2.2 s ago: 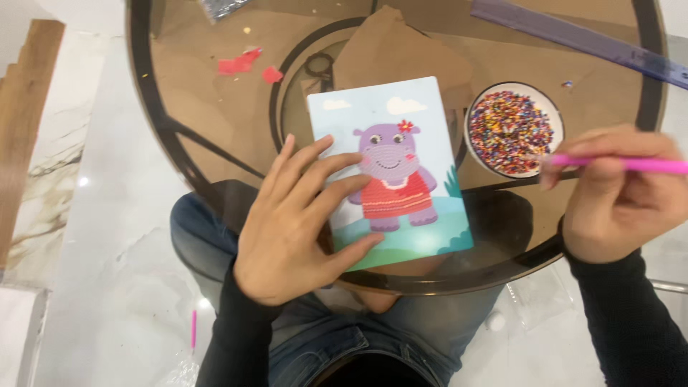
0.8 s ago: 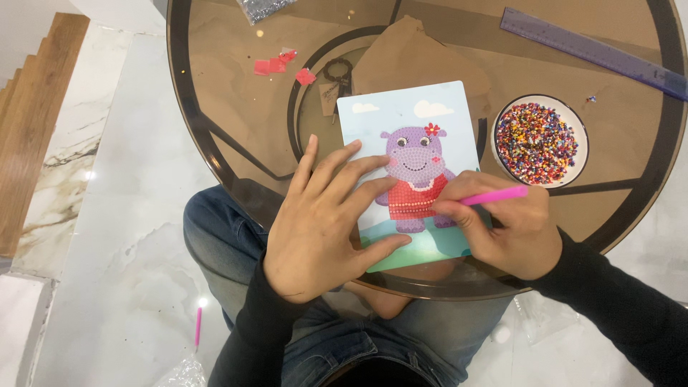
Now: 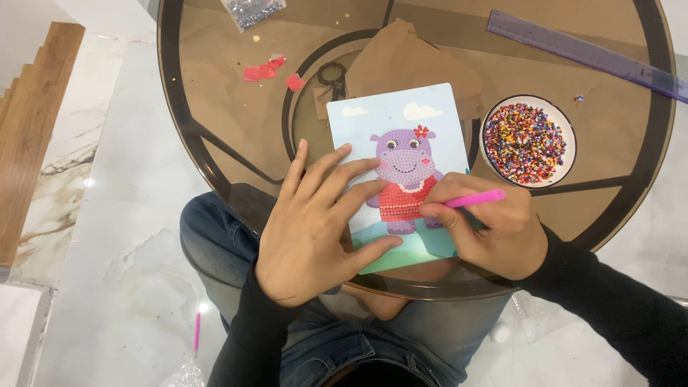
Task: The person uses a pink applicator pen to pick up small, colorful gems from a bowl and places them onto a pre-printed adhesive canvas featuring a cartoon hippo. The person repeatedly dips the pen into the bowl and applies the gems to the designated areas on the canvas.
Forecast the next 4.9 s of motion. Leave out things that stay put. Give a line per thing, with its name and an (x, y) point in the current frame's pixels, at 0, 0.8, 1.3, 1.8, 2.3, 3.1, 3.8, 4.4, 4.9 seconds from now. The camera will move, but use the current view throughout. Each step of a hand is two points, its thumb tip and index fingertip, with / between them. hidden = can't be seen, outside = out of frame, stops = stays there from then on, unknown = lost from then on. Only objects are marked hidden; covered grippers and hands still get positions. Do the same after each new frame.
pink applicator pen: (462, 201) outside (640, 146) (635, 149) (644, 147) (633, 159) (622, 154) (640, 151) (622, 156)
left hand: (403, 237)/(384, 185) (405, 235)/(388, 190) (404, 223)/(389, 190) (399, 220)/(389, 189) (396, 218)/(390, 188) stops
right hand: (429, 208)/(426, 212) (663, 103)/(628, 120) (601, 133)/(578, 157) (601, 138)/(582, 163) (606, 135)/(582, 161) (593, 152)/(577, 173) (584, 142)/(571, 166) (596, 136)/(582, 158) (583, 147)/(572, 167)

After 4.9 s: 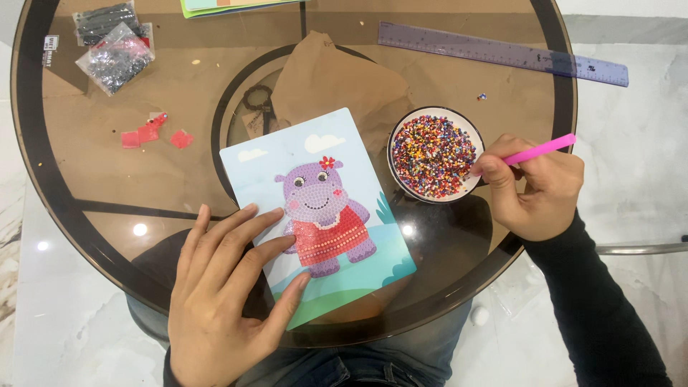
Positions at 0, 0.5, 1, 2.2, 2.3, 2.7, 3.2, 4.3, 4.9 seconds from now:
pink applicator pen: (523, 156) (517, 153) (533, 134) (366, 211) (365, 211) (365, 212) (374, 213) (550, 159) (543, 137)
left hand: (304, 270)/(292, 244) (304, 269)/(292, 242) (312, 296)/(291, 255) (315, 295)/(288, 256) (315, 294)/(288, 256) (313, 295)/(288, 256) (315, 294)/(291, 256) (319, 296)/(294, 259) (315, 284)/(294, 251)
right hand: (486, 154)/(484, 172) (484, 150)/(482, 172) (496, 131)/(481, 146) (333, 227)/(338, 224) (333, 227)/(338, 226) (333, 231)/(337, 230) (336, 228)/(338, 231) (524, 150)/(485, 154) (505, 132)/(493, 156)

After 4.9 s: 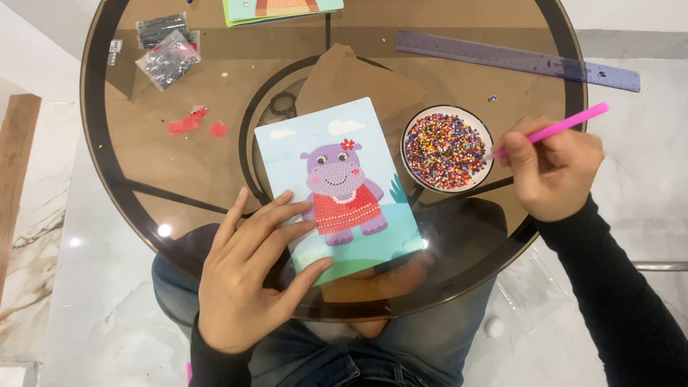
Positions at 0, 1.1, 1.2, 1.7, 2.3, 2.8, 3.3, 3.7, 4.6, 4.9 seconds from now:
pink applicator pen: (546, 132) (519, 151) (518, 161) (512, 162) (501, 165) (497, 173) (528, 154) (513, 169) (377, 198) (376, 198)
left hand: (330, 258)/(312, 226) (322, 251)/(311, 223) (322, 251)/(311, 223) (322, 250)/(311, 222) (322, 251)/(311, 223) (321, 248)/(310, 220) (319, 250)/(306, 230) (323, 256)/(303, 244) stops
right hand: (510, 128)/(500, 152) (475, 150)/(471, 168) (474, 164)/(470, 176) (469, 164)/(467, 176) (461, 169)/(461, 177) (462, 169)/(463, 176) (487, 155)/(477, 168) (466, 159)/(459, 164) (344, 209)/(349, 214) (343, 213)/(351, 217)

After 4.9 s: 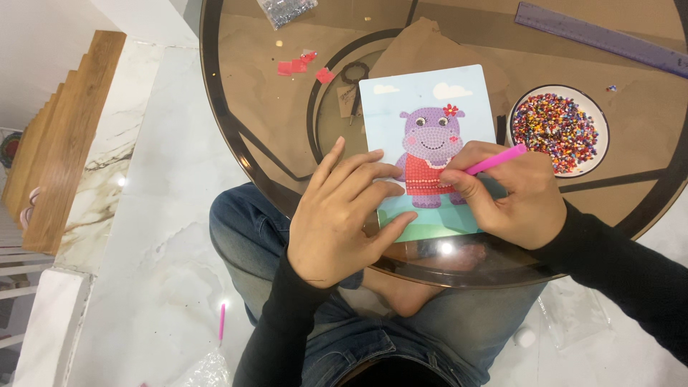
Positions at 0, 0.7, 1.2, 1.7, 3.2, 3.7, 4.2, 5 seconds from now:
pink applicator pen: (484, 164) (481, 169) (482, 169) (501, 169) (650, 138) (644, 134) (658, 133) (663, 136)
right hand: (445, 173)/(448, 181) (445, 174)/(449, 177) (446, 174)/(450, 179) (461, 170)/(457, 175) (602, 128)/(587, 150) (599, 125)/(584, 145) (607, 123)/(590, 147) (611, 127)/(592, 147)

